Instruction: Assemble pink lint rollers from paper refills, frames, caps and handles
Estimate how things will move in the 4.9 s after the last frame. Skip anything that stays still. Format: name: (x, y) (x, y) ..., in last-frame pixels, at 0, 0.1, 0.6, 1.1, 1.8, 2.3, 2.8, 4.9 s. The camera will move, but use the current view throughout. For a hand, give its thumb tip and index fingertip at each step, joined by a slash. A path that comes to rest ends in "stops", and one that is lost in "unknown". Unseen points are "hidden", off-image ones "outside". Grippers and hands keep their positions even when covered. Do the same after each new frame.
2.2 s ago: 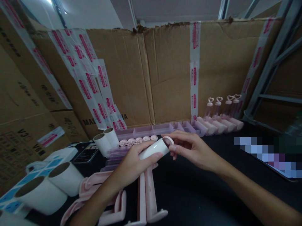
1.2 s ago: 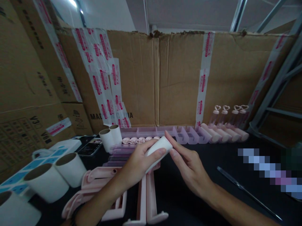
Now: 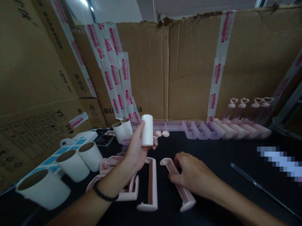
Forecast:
white paper refill roll: (147, 130) (147, 131) (160, 137) (176, 150) (174, 156) (175, 156) (176, 156) (147, 152)
round pink end cap: (147, 146) (147, 146) (161, 151) (182, 168) hidden hidden hidden hidden
pink roller frame: (178, 183) (179, 186) (192, 151) (192, 151) (189, 163) (191, 163) (191, 161) (154, 152)
left hand: (146, 122)/(153, 128) (146, 123)/(153, 127) (160, 126)/(159, 122) (178, 140)/(170, 133) (181, 143)/(176, 133) (182, 145)/(177, 132) (183, 147)/(176, 131) (154, 131)/(162, 142)
right hand: (172, 173)/(176, 170) (175, 175)/(177, 171) (185, 129)/(178, 143) (187, 130)/(182, 140) (187, 131)/(184, 142) (186, 130)/(186, 142) (187, 128)/(187, 140) unknown

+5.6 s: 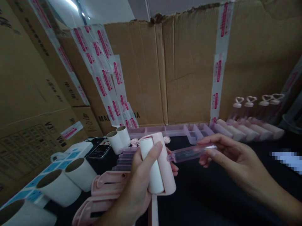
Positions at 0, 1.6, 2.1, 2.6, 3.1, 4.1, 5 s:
white paper refill roll: (152, 166) (156, 173) (156, 172) (154, 173) (154, 173) (163, 179) (166, 183)
pink roller frame: (165, 163) (170, 174) (170, 172) (169, 172) (169, 172) (175, 181) (177, 188)
translucent purple handle: (191, 153) hidden (194, 162) (204, 164) (200, 165) (205, 181) (205, 187)
left hand: (162, 142)/(164, 149) (166, 146)/(167, 155) (165, 145)/(166, 155) (168, 146)/(166, 153) (170, 147)/(166, 154) (180, 156)/(173, 161) (187, 162)/(177, 169)

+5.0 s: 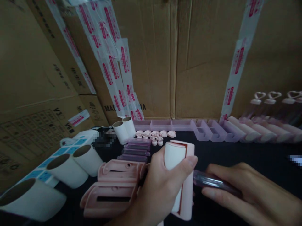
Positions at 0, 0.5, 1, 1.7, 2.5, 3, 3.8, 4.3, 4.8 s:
white paper refill roll: (175, 176) (172, 173) (203, 215) hidden hidden hidden (139, 175) (157, 166) (171, 159)
pink roller frame: (188, 182) (188, 173) (212, 209) outside outside (154, 211) (145, 167) (180, 184) (160, 150)
translucent purple handle: (215, 183) (219, 181) (226, 177) (172, 166) (182, 176) (194, 184) (191, 173) (155, 141) (144, 133)
pink heart-loop cap: hidden hidden hidden (158, 137) (197, 158) (206, 175) (198, 166) (140, 111) (126, 118)
left hand: (200, 156)/(187, 162) (178, 146)/(178, 148) (228, 217)/(200, 153) (182, 159)/(183, 166) (206, 175)/(208, 179) (219, 193)/(220, 189) (196, 168)/(192, 171) (160, 128)/(160, 126) (146, 122)/(144, 126)

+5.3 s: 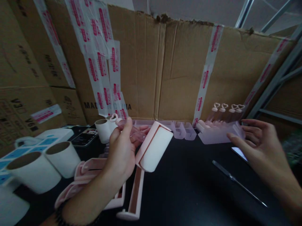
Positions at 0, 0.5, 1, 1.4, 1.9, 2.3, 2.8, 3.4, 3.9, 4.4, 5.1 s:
white paper refill roll: (157, 149) (160, 155) (160, 154) (162, 155) (165, 163) (168, 180) (194, 158) (211, 142) hidden hidden hidden
pink roller frame: (147, 144) (150, 148) (150, 147) (152, 150) (156, 153) (167, 164) (189, 145) (216, 137) (201, 130) (198, 128) (199, 129)
translucent purple handle: (133, 131) (138, 138) (135, 135) (137, 137) (141, 141) (158, 143) (188, 128) (223, 122) (204, 120) (198, 117) (200, 117)
pink heart-loop cap: (116, 120) (120, 124) (116, 124) (118, 125) (122, 126) (149, 121) (188, 109) (230, 107) (207, 109) (201, 107) (202, 107)
translucent purple cover: (221, 133) (176, 162) (170, 160) (172, 163) (167, 165) (170, 183) (192, 160) (212, 144) (198, 133) (193, 130) (193, 131)
white paper refill roll: (64, 159) (64, 159) (64, 159) (64, 159) (64, 159) (64, 159) (64, 159) (64, 159) (64, 159) (64, 159) (58, 166)
left hand: (134, 119)/(133, 126) (137, 120)/(134, 130) (136, 121)/(133, 128) (142, 124)/(135, 128) (143, 127)/(138, 131) (163, 129)/(160, 129) (184, 170)/(172, 135) (173, 147)/(167, 130) (170, 142)/(167, 133) (170, 145)/(169, 135) (186, 209)/(165, 203)
right hand: (228, 135)/(243, 121) (181, 145)/(178, 137) (174, 147)/(175, 139) (177, 150)/(176, 140) (170, 152)/(172, 142) (181, 175)/(173, 147) (206, 150)/(193, 146) (218, 144)/(222, 141) (200, 137)/(206, 132) (198, 139)/(197, 141) (70, 163)/(57, 155)

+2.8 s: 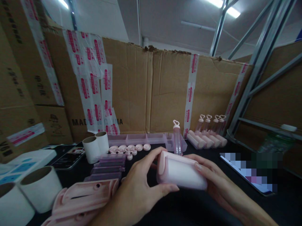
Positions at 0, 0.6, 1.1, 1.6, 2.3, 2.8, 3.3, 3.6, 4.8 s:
white paper refill roll: (184, 174) (201, 154) hidden hidden hidden hidden hidden hidden hidden
pink roller frame: (179, 159) (206, 148) (192, 142) (189, 140) stops
translucent purple handle: (178, 142) (210, 134) (194, 131) (188, 130) stops
pink heart-loop cap: (176, 124) (214, 119) (195, 121) (190, 120) stops
translucent purple cover: (183, 176) (202, 156) (190, 145) (185, 143) stops
white paper refill roll: (42, 188) (42, 188) (42, 188) (42, 188) (25, 203) (107, 124) (122, 138) (126, 143) (147, 159)
left hand: (174, 188)/(162, 151) (163, 164)/(158, 146) (160, 159)/(158, 149) (160, 163)/(159, 152) outside (131, 177)/(142, 171) (133, 136)/(124, 131) (137, 141)/(129, 136) (153, 164)/(157, 143)
right hand: (194, 165)/(183, 161) (207, 155)/(211, 152) (192, 149)/(197, 143) (190, 152)/(189, 153) (52, 193)/(38, 185) (117, 117)/(123, 119) (146, 144)/(142, 140) (148, 152)/(145, 152) (154, 146)/(149, 150)

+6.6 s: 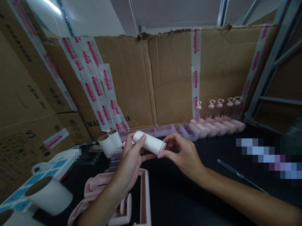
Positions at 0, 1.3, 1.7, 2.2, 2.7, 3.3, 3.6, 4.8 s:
white paper refill roll: (149, 143) (108, 136) (107, 137) (117, 138) (121, 137) (130, 145) (126, 145) (160, 161)
round pink end cap: (162, 149) (114, 150) (113, 151) hidden hidden hidden hidden hidden
translucent purple handle: hidden hidden (125, 154) (157, 136) (165, 152) (161, 157) (161, 157) hidden
pink roller frame: (144, 198) (144, 198) (144, 198) (144, 198) (144, 198) (142, 209) (161, 181) (174, 165)
left hand: (147, 137)/(142, 136) (103, 126)/(105, 125) (102, 126)/(105, 126) (114, 127)/(117, 121) (119, 128)/(120, 121) (130, 134)/(129, 127) (122, 134)/(121, 129) (159, 147)/(155, 138)
right hand: (158, 153)/(165, 146) (136, 152)/(134, 148) (128, 154)/(129, 151) (169, 136)/(170, 138) (173, 154)/(173, 150) (141, 194)/(149, 192) (152, 170)/(155, 168) (169, 132)/(165, 142)

